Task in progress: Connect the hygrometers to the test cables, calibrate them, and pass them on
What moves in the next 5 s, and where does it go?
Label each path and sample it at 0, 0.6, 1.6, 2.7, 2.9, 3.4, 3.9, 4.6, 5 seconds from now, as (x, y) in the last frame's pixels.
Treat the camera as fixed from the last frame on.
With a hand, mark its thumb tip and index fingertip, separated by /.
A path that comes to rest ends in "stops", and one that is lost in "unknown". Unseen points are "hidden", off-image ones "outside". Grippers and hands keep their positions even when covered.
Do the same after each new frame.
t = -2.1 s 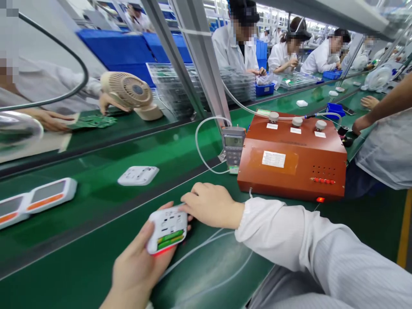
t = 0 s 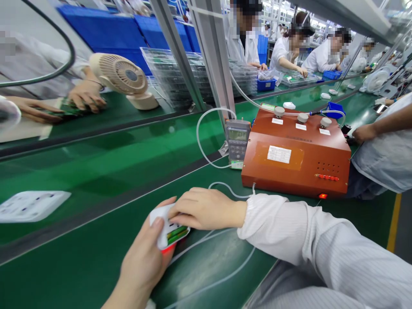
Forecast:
white and orange hygrometer: (169, 227) (154, 235) (153, 236) (147, 237) (148, 237) (148, 236) (139, 234) (150, 218) (146, 220)
left hand: (170, 212)/(174, 200) (151, 218)/(173, 202) (144, 222)/(174, 203) (150, 223)/(171, 203) (150, 224)/(172, 202) (147, 224)/(171, 203) (155, 221)/(148, 200) (174, 218)/(180, 203) (172, 217)/(177, 205)
right hand: (164, 222)/(170, 217) (174, 222)/(179, 221) (175, 223)/(179, 225) (178, 221)/(179, 227) (179, 220)/(181, 226) (180, 221)/(184, 227) (169, 226)/(175, 216) (180, 209)/(177, 190) (178, 218)/(179, 185)

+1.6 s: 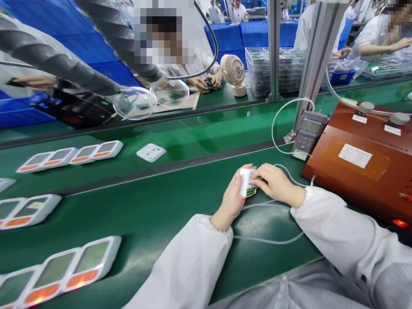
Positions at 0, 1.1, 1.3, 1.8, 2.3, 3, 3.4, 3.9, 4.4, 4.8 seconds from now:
white and orange hygrometer: (248, 182) (247, 181) (247, 181) (247, 181) (243, 177) (253, 169) (252, 169) stops
left hand: (238, 172)/(251, 167) (242, 174)/(250, 166) (242, 174)/(250, 166) (241, 173)/(250, 166) (243, 174)/(239, 159) (253, 176)/(254, 168) (253, 176)/(254, 169) (256, 179)/(241, 159) (256, 179)/(244, 158) (256, 179)/(244, 159)
right hand: (251, 180)/(253, 183) (253, 180)/(253, 185) (254, 180)/(254, 185) (254, 180)/(256, 186) (250, 181)/(253, 176) (256, 172)/(255, 158) (253, 178)/(256, 155) (257, 173)/(256, 156) stops

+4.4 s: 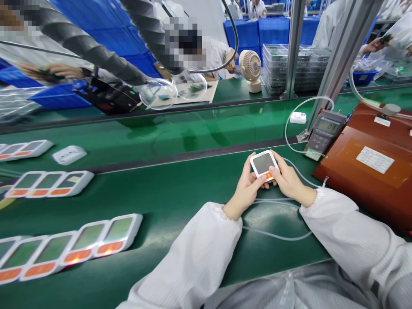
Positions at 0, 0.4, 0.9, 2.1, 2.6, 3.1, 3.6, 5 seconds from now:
white and orange hygrometer: (264, 167) (263, 166) (263, 166) (264, 165) (264, 165) (263, 165) (277, 160) (279, 160)
white and orange hygrometer: (118, 234) (118, 234) (118, 234) (118, 234) (118, 234) (118, 234) (118, 234) (147, 223)
left hand: (269, 174)/(257, 153) (269, 174)/(257, 154) (269, 174)/(258, 154) (270, 173)/(257, 154) (269, 174)/(257, 154) (271, 174)/(257, 154) (269, 174)/(263, 159) (165, 213)/(153, 207)
right hand: (270, 168)/(268, 152) (268, 168)/(268, 152) (268, 169)/(267, 152) (268, 169)/(267, 152) (269, 169)/(268, 152) (268, 170)/(268, 153) (282, 161)/(281, 147) (306, 160)/(284, 152)

